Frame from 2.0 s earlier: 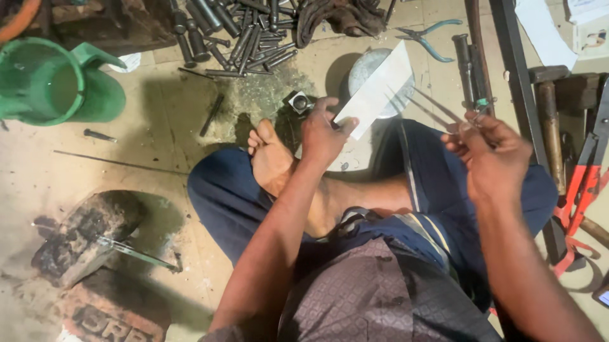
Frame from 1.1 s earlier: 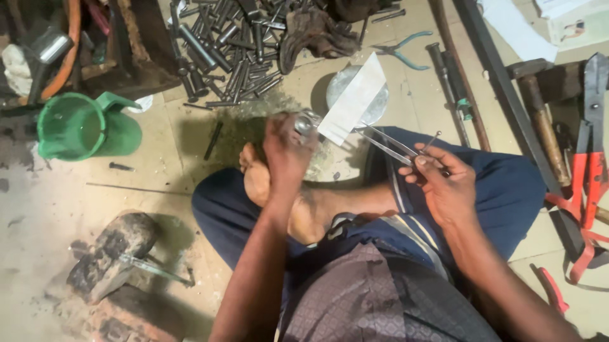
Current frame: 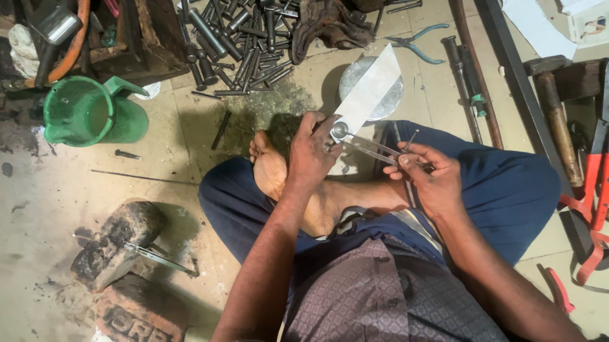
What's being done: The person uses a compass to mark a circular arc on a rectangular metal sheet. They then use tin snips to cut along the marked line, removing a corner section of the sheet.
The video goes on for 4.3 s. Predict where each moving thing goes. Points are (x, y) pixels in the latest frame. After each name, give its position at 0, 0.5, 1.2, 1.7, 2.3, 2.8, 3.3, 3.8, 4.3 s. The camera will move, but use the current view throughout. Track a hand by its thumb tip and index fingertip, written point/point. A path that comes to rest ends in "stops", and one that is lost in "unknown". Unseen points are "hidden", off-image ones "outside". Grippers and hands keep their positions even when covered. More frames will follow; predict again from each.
steel divider compass: (386, 155) (388, 154) (388, 155) (388, 155) (389, 156) (389, 154) (482, 102) (446, 99) (444, 97)
small steel doming block: (339, 131) (339, 131) (339, 131) (340, 131) (340, 131) (336, 127) (304, 110) (302, 117) (302, 117)
left hand: (340, 148)/(335, 117) (340, 148)/(336, 118) (340, 148)/(336, 116) (340, 149)/(337, 116) (340, 148)/(337, 117) (339, 143)/(331, 113) (312, 114)/(296, 103) (299, 122)/(293, 111) (333, 115)/(323, 107)
right hand: (402, 160)/(399, 147) (402, 159)/(400, 146) (402, 160)/(399, 147) (403, 160)/(400, 147) (402, 160)/(400, 147) (405, 158)/(401, 145) (495, 114)/(493, 108) (458, 106)/(460, 101) (450, 110)/(454, 100)

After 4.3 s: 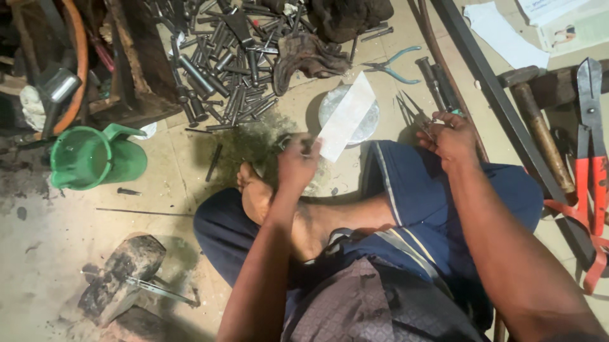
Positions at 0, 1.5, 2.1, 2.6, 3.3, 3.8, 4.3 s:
shiny metal sheet: (347, 117) (373, 132) (389, 158) (395, 165) (385, 167) (324, 147) (308, 183)
steel divider compass: (420, 116) (411, 131) stops
left hand: (316, 141)/(307, 134) (338, 176)/(348, 152) (339, 179)/(353, 162) (340, 180)/(357, 164) (340, 178)/(355, 161) (344, 199)/(330, 173) (339, 202)/(338, 189)
right hand: (430, 126)/(433, 116) (374, 194)/(365, 184) (367, 208)/(365, 202) (365, 213)/(364, 205) (365, 212)/(364, 209) (377, 191)/(370, 180) (379, 196)/(373, 181)

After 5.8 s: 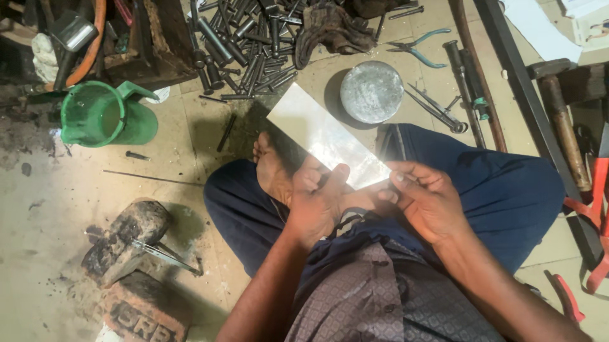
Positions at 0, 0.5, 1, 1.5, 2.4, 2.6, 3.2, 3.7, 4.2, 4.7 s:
shiny metal sheet: (326, 137) (344, 123) (351, 122) (353, 123) (357, 121) (355, 121) (350, 129) (356, 125) (365, 126) (361, 126)
left hand: (345, 169)/(347, 158) (341, 154)/(352, 148) (339, 153)/(356, 148) (338, 154)/(355, 144) (338, 153)/(359, 142) (342, 155)/(358, 142) (338, 156)/(354, 142) (336, 159)/(356, 143) stops
right hand: (398, 176)/(388, 168) (389, 190)/(381, 179) (387, 195)/(381, 182) (385, 198)/(379, 186) (386, 194)/(380, 182) (386, 194)/(380, 182) (383, 194)/(377, 183) (383, 195)/(377, 185) stops

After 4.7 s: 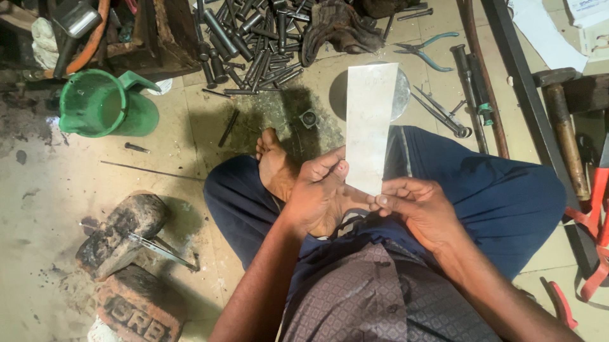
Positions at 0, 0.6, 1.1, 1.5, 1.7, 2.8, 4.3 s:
shiny metal sheet: (368, 127) (349, 159) (355, 178) (354, 180) (355, 181) (353, 181) (342, 176)
left hand: (344, 163)/(364, 147) (347, 179)/(355, 172) (355, 192)/(364, 178) (353, 195)/(360, 181) (353, 196)/(361, 180) (355, 197)/(363, 183) (342, 191)/(349, 181)
right hand: (384, 199)/(378, 190) (420, 168)/(414, 162) (429, 162)/(418, 165) (428, 164)/(417, 165) (427, 165)/(416, 166) (426, 165)/(415, 164) (412, 171)/(399, 170)

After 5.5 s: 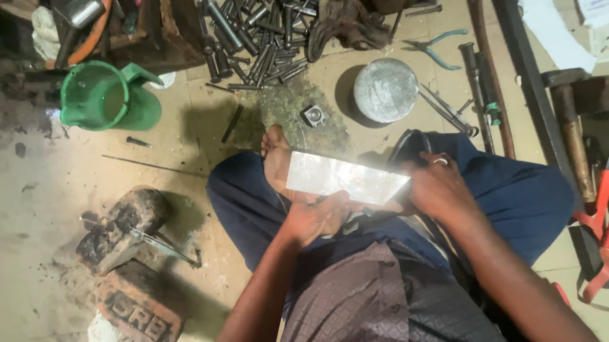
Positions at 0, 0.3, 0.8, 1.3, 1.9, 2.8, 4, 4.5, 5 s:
shiny metal sheet: (344, 179) (345, 178) (348, 178) (348, 178) (315, 201) (234, 102) (280, 97) (287, 100) (287, 100)
left hand: (343, 195)/(346, 192) (344, 194)/(349, 193) (348, 194)/(352, 210) (347, 195)/(355, 207) (314, 212)/(321, 212) (247, 121)/(242, 109) (282, 109)/(279, 102) (287, 111)/(285, 103) (287, 111)/(285, 104)
right hand: (420, 180)/(407, 165) (414, 182)/(400, 164) (402, 160)/(402, 153) (401, 160)/(401, 154) (461, 125)/(473, 115) (463, 125)/(464, 116) (467, 133)/(467, 116) stops

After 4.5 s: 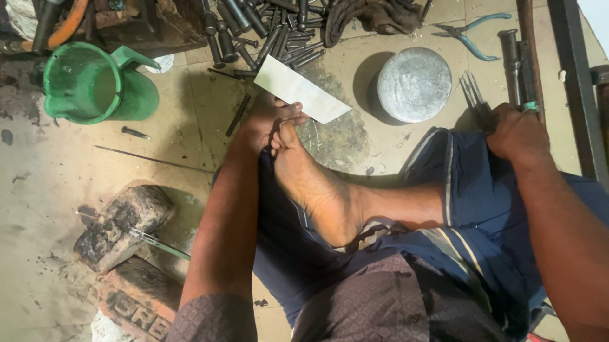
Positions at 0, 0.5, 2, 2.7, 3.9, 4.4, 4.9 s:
shiny metal sheet: (300, 91) (299, 90) (297, 186) (320, 159) (523, 68) (583, 27) outside
steel divider compass: (478, 104) (478, 103) (483, 115) stops
red-handled tin snips: hidden hidden outside outside outside (520, 271) (545, 271)
left hand: (299, 104)/(297, 94) (299, 104)/(297, 95) (322, 182)/(308, 136) (429, 204)/(427, 178) (437, 111)/(438, 102) (446, 82)/(445, 70) (474, 134)/(479, 125)
right hand: (494, 131)/(498, 110) (493, 129)/(499, 111) outside outside (543, 301)/(540, 255) (466, 264)/(469, 231) (476, 271)/(481, 238)

